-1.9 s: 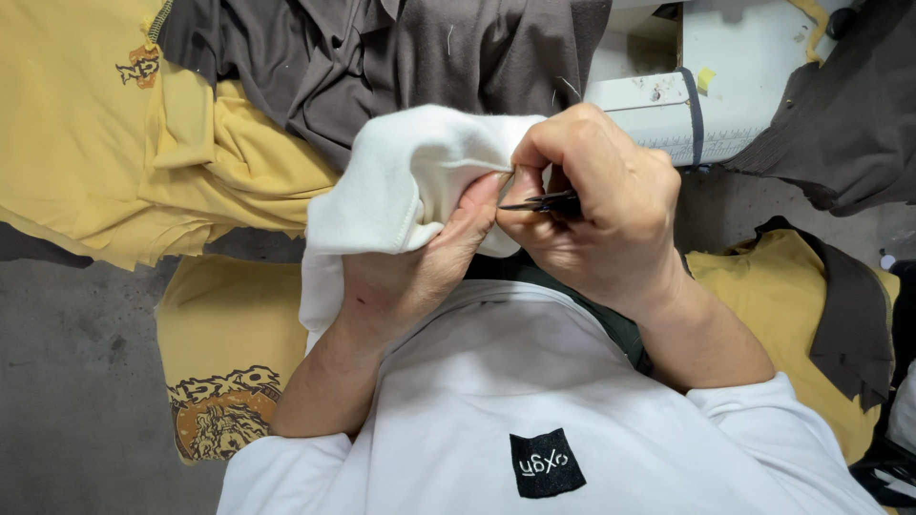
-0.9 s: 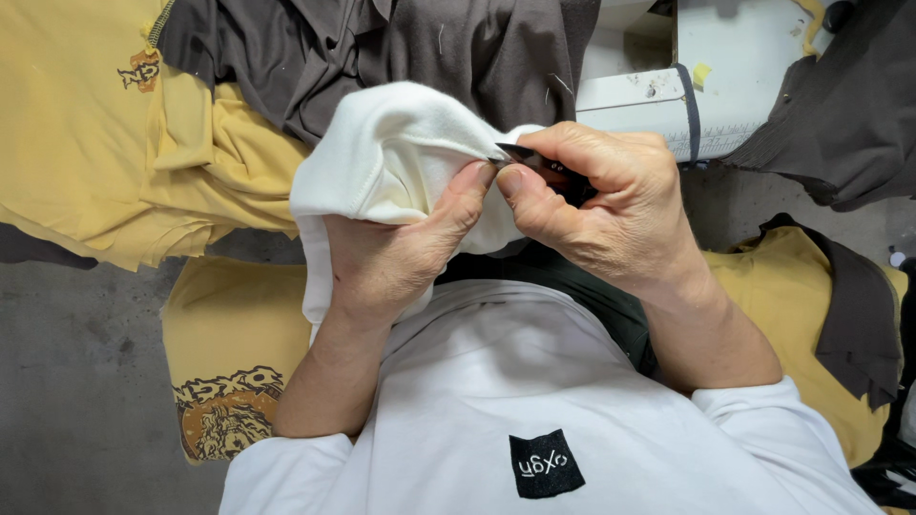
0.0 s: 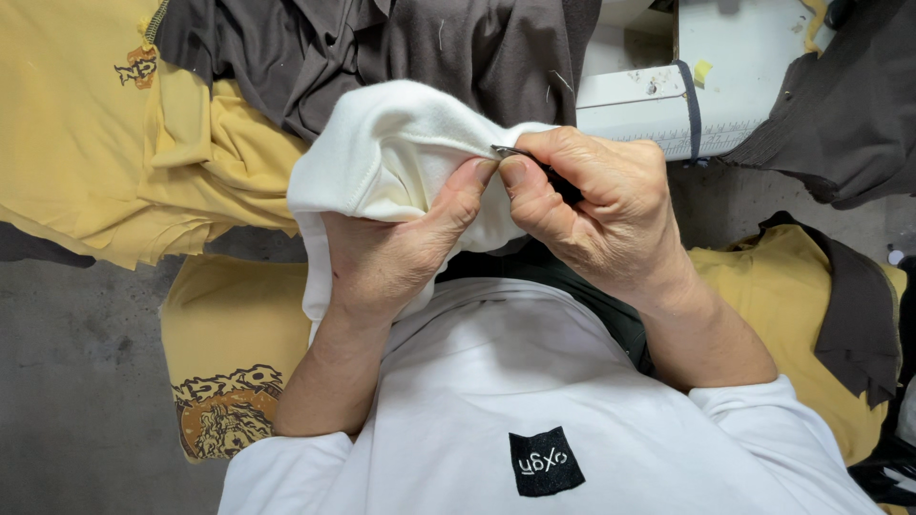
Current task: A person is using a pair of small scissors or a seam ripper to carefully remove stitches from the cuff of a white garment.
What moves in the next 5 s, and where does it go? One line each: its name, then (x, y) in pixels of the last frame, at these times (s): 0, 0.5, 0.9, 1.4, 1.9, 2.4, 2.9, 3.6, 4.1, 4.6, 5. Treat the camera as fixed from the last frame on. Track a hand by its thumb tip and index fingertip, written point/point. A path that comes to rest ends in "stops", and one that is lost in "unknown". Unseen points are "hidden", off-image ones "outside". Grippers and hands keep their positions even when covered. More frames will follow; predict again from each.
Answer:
white garment: (394, 160) (399, 134) (430, 151) (426, 149) (383, 146) (390, 133) (412, 135) (395, 135) (369, 132) stops
small dark thread snips: (547, 172) (590, 144) (616, 118) (611, 148) (532, 200) (533, 214) (659, 138) (637, 81) (631, 80) (557, 168) (558, 167)
left hand: (485, 156)/(454, 147) (478, 153)/(426, 97) (395, 80)/(389, 99) (393, 92)/(392, 133) (477, 158)/(478, 163) (464, 153)/(481, 159) (503, 145)/(473, 123) (473, 144)/(472, 101) (438, 102)/(444, 90) (438, 114)/(448, 95) (443, 121)/(464, 104)
right hand: (510, 168)/(514, 162) (512, 148)/(518, 151) (534, 123)/(528, 138) (545, 94)/(545, 79) (528, 133)/(513, 141) (508, 137)/(500, 125) (574, 124)/(569, 136) (534, 69)/(521, 108) (669, 27)/(643, 47) (522, 172)/(528, 141) (524, 168)/(526, 138)

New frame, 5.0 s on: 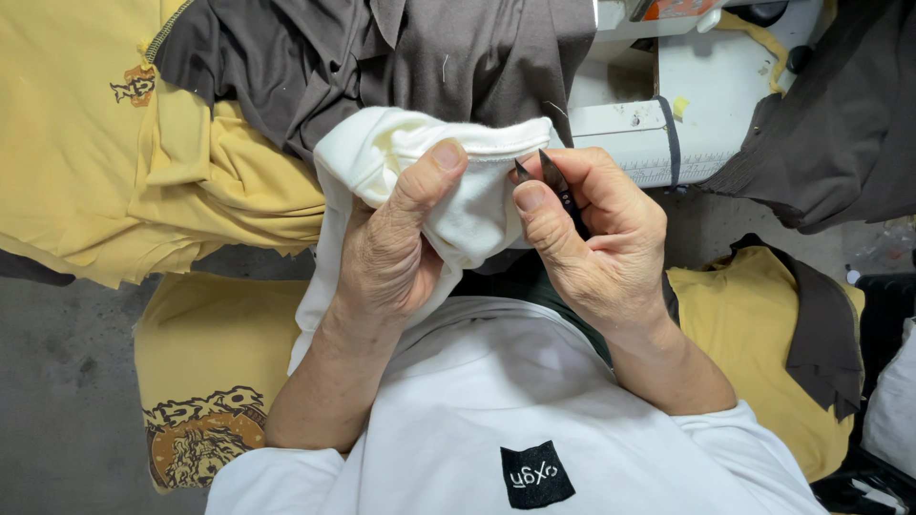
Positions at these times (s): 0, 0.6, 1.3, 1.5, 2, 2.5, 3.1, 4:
white garment: (384, 164) (389, 164) (400, 175) (401, 177) (402, 176) (404, 176) stops
left hand: (456, 150)/(474, 135) (458, 151)/(476, 133) (475, 165)/(477, 144) (478, 164)/(484, 142) (480, 163)/(486, 142) (478, 165)/(484, 143) (487, 171)/(494, 156) (485, 172)/(488, 159)
right hand: (527, 195)/(529, 167) (529, 190)/(528, 172) (536, 193)/(532, 179) (541, 190)/(530, 181) (542, 197)/(531, 178) (531, 198)/(530, 180) (537, 198)/(533, 199) (532, 196)/(531, 190)

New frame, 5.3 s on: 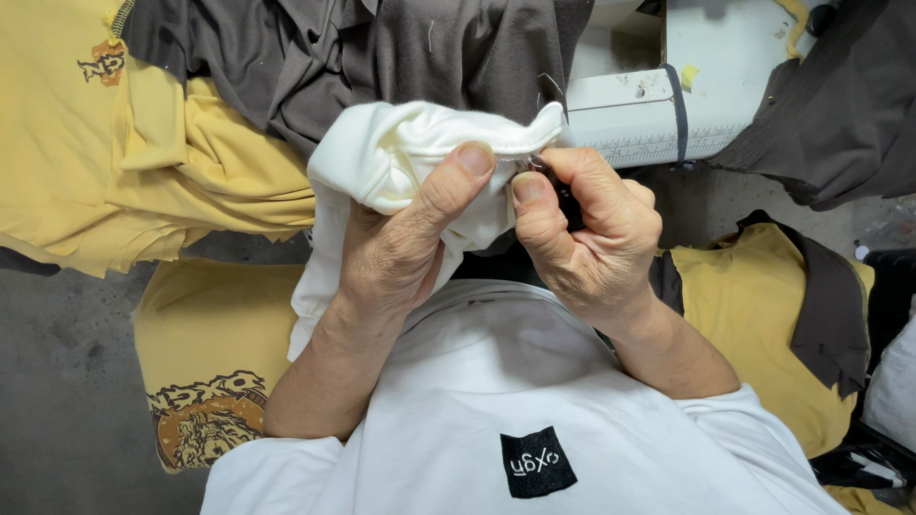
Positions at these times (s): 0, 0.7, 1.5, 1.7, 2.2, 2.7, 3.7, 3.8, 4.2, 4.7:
white garment: (389, 169) (391, 170) (394, 177) (395, 180) (410, 183) (399, 185) (376, 155) (379, 155) (392, 161) (397, 163)
small dark thread snips: (555, 189) (555, 191) (554, 199) (553, 198) (566, 218) (630, 191) (558, 188) (555, 186) (553, 177) (578, 199)
left hand: (481, 152)/(488, 132) (488, 156)/(483, 138) (484, 159)/(488, 143) (488, 166)/(497, 157) (503, 172)/(512, 151) (492, 166)/(500, 170) (455, 126)/(465, 115) (462, 130)/(459, 118) (468, 140)/(462, 128) (479, 142)/(472, 129)
right hand: (526, 182)/(530, 175) (525, 183)/(532, 184) (525, 193)/(537, 195) (523, 188)/(539, 199) (529, 175)/(536, 165) (566, 155)/(575, 171) (513, 189)/(525, 172) (502, 188)/(526, 176) (518, 172)/(534, 169) (535, 155)/(539, 141)

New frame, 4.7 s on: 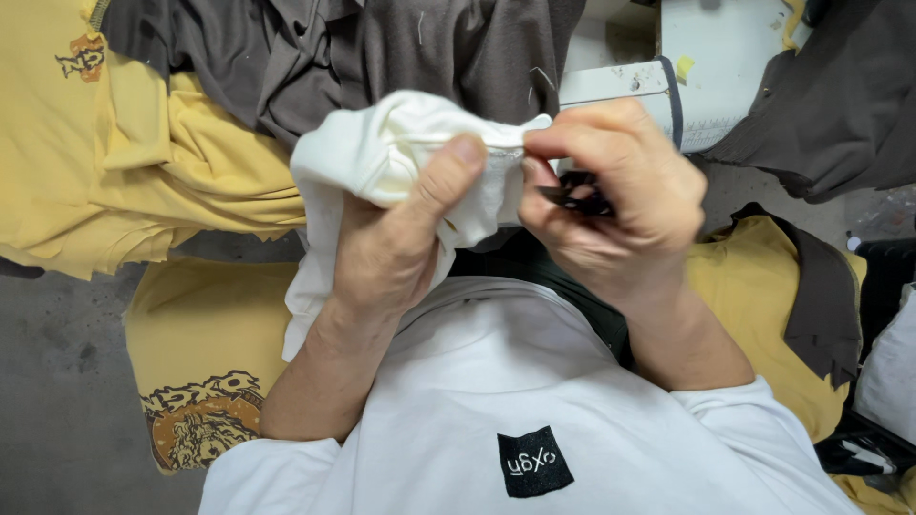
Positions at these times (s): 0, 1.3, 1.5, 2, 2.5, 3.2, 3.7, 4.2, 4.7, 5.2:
white garment: (389, 160) (403, 160) (401, 158) (391, 146) (393, 162) (395, 163) (373, 146) (373, 145) (379, 165) (388, 153)
small dark thread snips: (575, 196) (619, 144) (630, 137) (602, 156) (572, 182) (577, 163) (575, 152) (588, 155) (540, 214) (583, 184)
left hand: (474, 138)/(466, 125) (496, 159)/(483, 137) (493, 160)/(486, 136) (466, 135)/(459, 105) (479, 155)/(473, 133) (486, 140)/(475, 145) (426, 93)/(425, 140) (435, 109)/(430, 115) (448, 131)/(445, 151) (471, 141)/(456, 124)
right hand: (531, 151)/(535, 137) (553, 161)/(559, 174) (570, 167)/(565, 176) (588, 175)/(583, 143) (530, 183)/(545, 175) (523, 184)/(537, 174) (519, 161)/(519, 162) (530, 120)/(542, 115) (522, 143)/(519, 137) (593, 143)/(588, 126)

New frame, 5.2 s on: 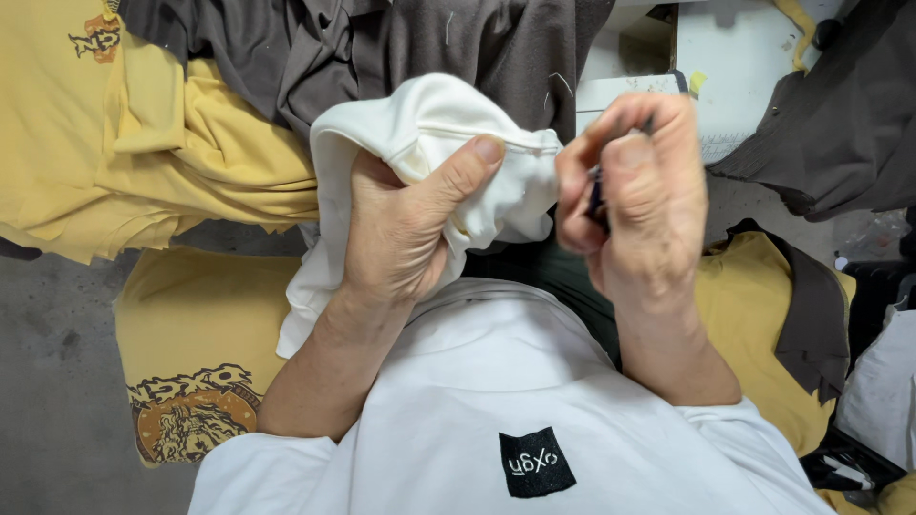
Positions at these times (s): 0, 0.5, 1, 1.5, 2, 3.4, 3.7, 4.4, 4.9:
white garment: (408, 150) (411, 152) (417, 152) (419, 155) (421, 163) (414, 171) (428, 320) (254, 302) (378, 209)
small dark thread snips: (604, 189) (553, 181) (555, 179) (561, 180) (584, 191) (575, 180) (464, 195) (506, 186) (524, 183)
left hand: (492, 142)/(477, 124) (496, 146)/(488, 131) (498, 145)/(487, 130) (502, 153)/(490, 134) (516, 163)/(499, 153) (482, 159)/(472, 166) (467, 277)/(467, 280) (204, 242)/(221, 229) (361, 157)/(400, 120)
right hand: (620, 148)/(610, 132) (541, 187)/(532, 172) (545, 185)/(536, 173) (551, 185)/(546, 179) (553, 174)/(558, 176) (566, 181)/(552, 185) (480, 284)/(341, 153) (306, 354)/(275, 309) (458, 181)/(451, 124)

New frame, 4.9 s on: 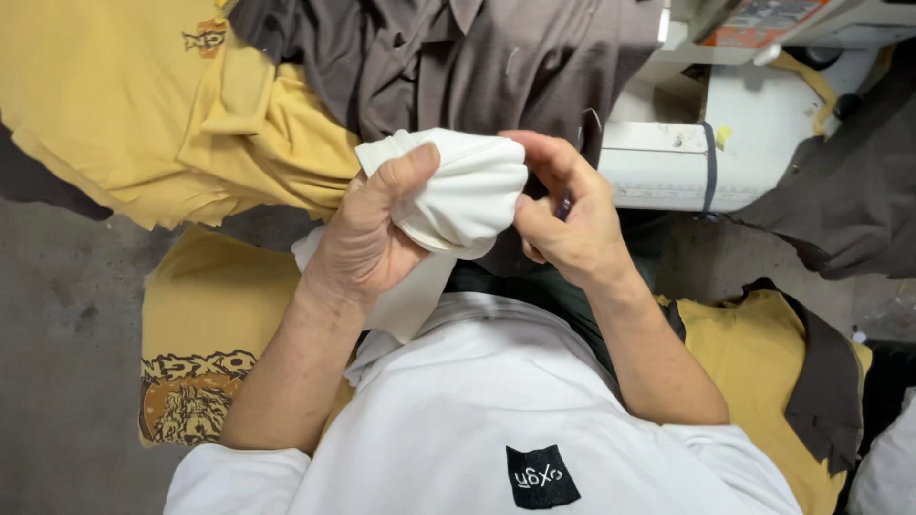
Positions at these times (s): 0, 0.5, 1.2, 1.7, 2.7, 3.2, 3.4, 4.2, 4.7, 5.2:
white garment: (437, 207) (460, 178) (440, 188) (432, 208) (431, 190) (429, 201) (438, 211) (426, 196) (455, 318) (400, 264)
small dark thread snips: (565, 205) (576, 217) (529, 228) (520, 245) (582, 208) (568, 235) (542, 251) (522, 250) (650, 135) (548, 282)
left hand: (438, 157)/(471, 134) (454, 220)/(437, 153) (451, 210)/(435, 144) (457, 177)/(443, 122) (483, 178)/(491, 152) (492, 193)/(475, 168) (502, 206)/(488, 179) (447, 274)/(459, 222) (480, 313)/(488, 298) (483, 310)/(487, 311)
right hand: (508, 195)/(508, 146) (557, 160)/(563, 165) (489, 191)/(503, 193) (493, 206)/(502, 211) (537, 176)/(541, 183) (523, 186)/(526, 179) (532, 194)/(525, 193) (497, 221)/(477, 208) (546, 121)/(551, 154) (510, 309)/(484, 241)

